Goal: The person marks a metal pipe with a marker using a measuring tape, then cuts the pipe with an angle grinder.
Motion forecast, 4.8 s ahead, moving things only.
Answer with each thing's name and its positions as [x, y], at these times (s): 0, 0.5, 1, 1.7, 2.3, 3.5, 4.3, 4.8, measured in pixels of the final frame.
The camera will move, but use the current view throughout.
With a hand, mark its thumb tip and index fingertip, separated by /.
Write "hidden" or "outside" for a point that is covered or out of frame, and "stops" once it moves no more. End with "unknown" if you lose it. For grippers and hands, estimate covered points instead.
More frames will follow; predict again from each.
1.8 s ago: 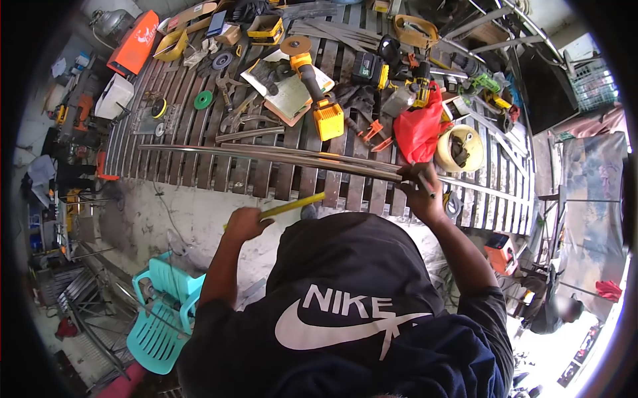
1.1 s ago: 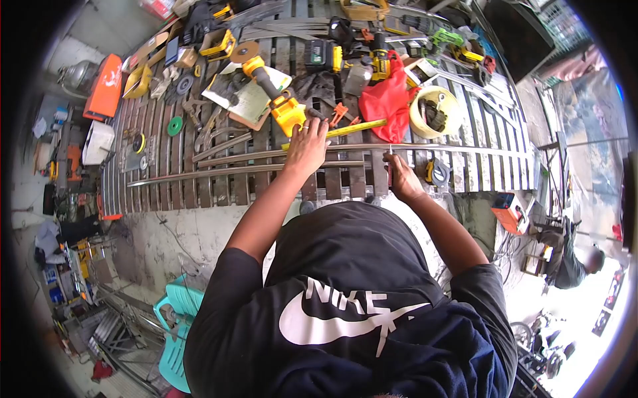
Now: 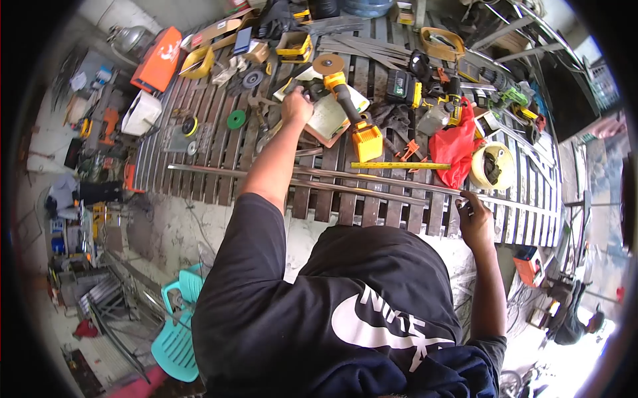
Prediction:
marker pen: [465, 204] [488, 194] [470, 164] [453, 160] [431, 136] hidden [316, 113] [316, 113]
black marker cap: hidden [304, 88] [296, 88] [416, 147] [410, 148] hidden hidden hidden
yellow cordless angle grinder: [348, 105] [348, 105] [348, 105] [348, 105] [348, 105] [343, 102] [513, 321] [500, 323]
left hand: [307, 96]/[303, 89] [303, 93]/[303, 86] [300, 90]/[302, 82] [395, 144]/[399, 133] [402, 156]/[401, 146] [358, 96]/[345, 88] [374, 265]/[366, 249] [353, 310]/[345, 296]
right hand: [461, 206]/[462, 196] [472, 179]/[477, 176] [449, 142]/[458, 132] [469, 172]/[472, 153] [426, 148]/[426, 132] [441, 299]/[457, 278] [536, 320]/[520, 308] [524, 318]/[505, 306]

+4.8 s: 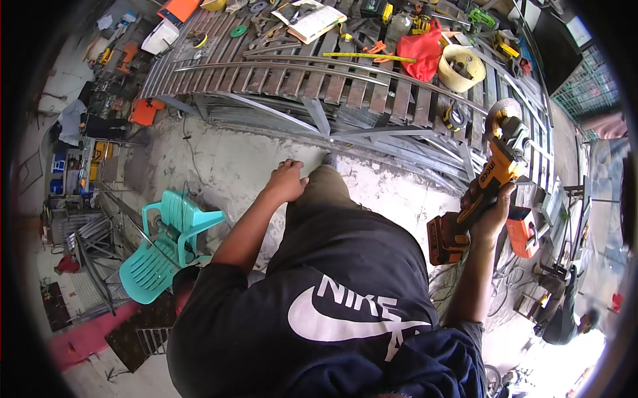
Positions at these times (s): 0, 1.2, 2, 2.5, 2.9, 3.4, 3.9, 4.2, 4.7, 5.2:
yellow cordless angle grinder: [482, 191] [387, 119] [374, 120] stops
left hand: [305, 179]/[299, 165] [347, 76]/[349, 67] [354, 75]/[350, 69] [355, 71]/[350, 71] [357, 73]/[350, 71] stops
right hand: [515, 185]/[485, 171] [404, 109]/[392, 112] [384, 107]/[379, 118] [383, 109]/[379, 120] [383, 106]/[378, 119] [384, 105]/[379, 119] [385, 106]/[379, 121] [385, 105]/[378, 119] stops

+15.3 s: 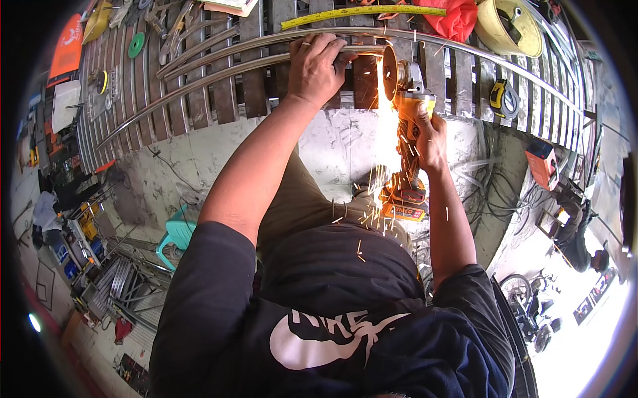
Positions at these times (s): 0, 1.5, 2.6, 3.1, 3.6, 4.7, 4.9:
yellow cordless angle grinder: [409, 134] [409, 134] [409, 135] [409, 133] [408, 134] [413, 146] [411, 147]

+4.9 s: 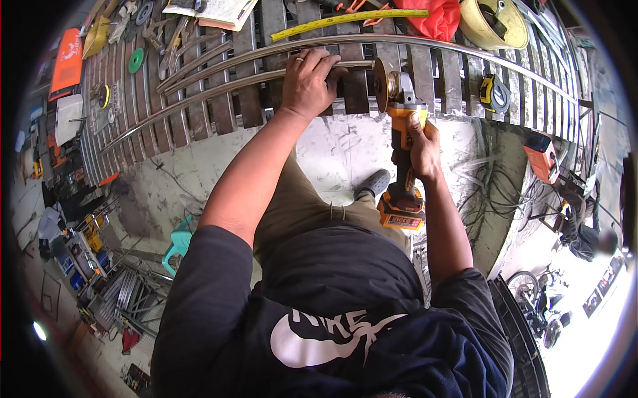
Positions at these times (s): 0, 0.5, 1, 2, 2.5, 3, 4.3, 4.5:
yellow cordless angle grinder: [403, 147] [401, 143] [401, 140] [399, 144] [407, 151] [402, 149] [451, 199] [466, 223]
shorter steel pipe: [233, 85] [233, 85] [232, 84] [234, 82] [236, 84] [234, 84] [216, 93] [216, 93]
left hand: [340, 69]/[339, 59] [343, 72]/[337, 60] [341, 72]/[338, 62] [338, 72]/[339, 60] [347, 73]/[340, 63] [345, 73]/[341, 61] [335, 83]/[322, 61] [308, 140]/[294, 120]
right hand: [411, 111]/[400, 125] [410, 107]/[399, 124] [410, 105]/[396, 120] [407, 109]/[395, 125] [418, 118]/[403, 129] [411, 115]/[399, 129] [472, 171]/[450, 179] [491, 202]/[465, 201]

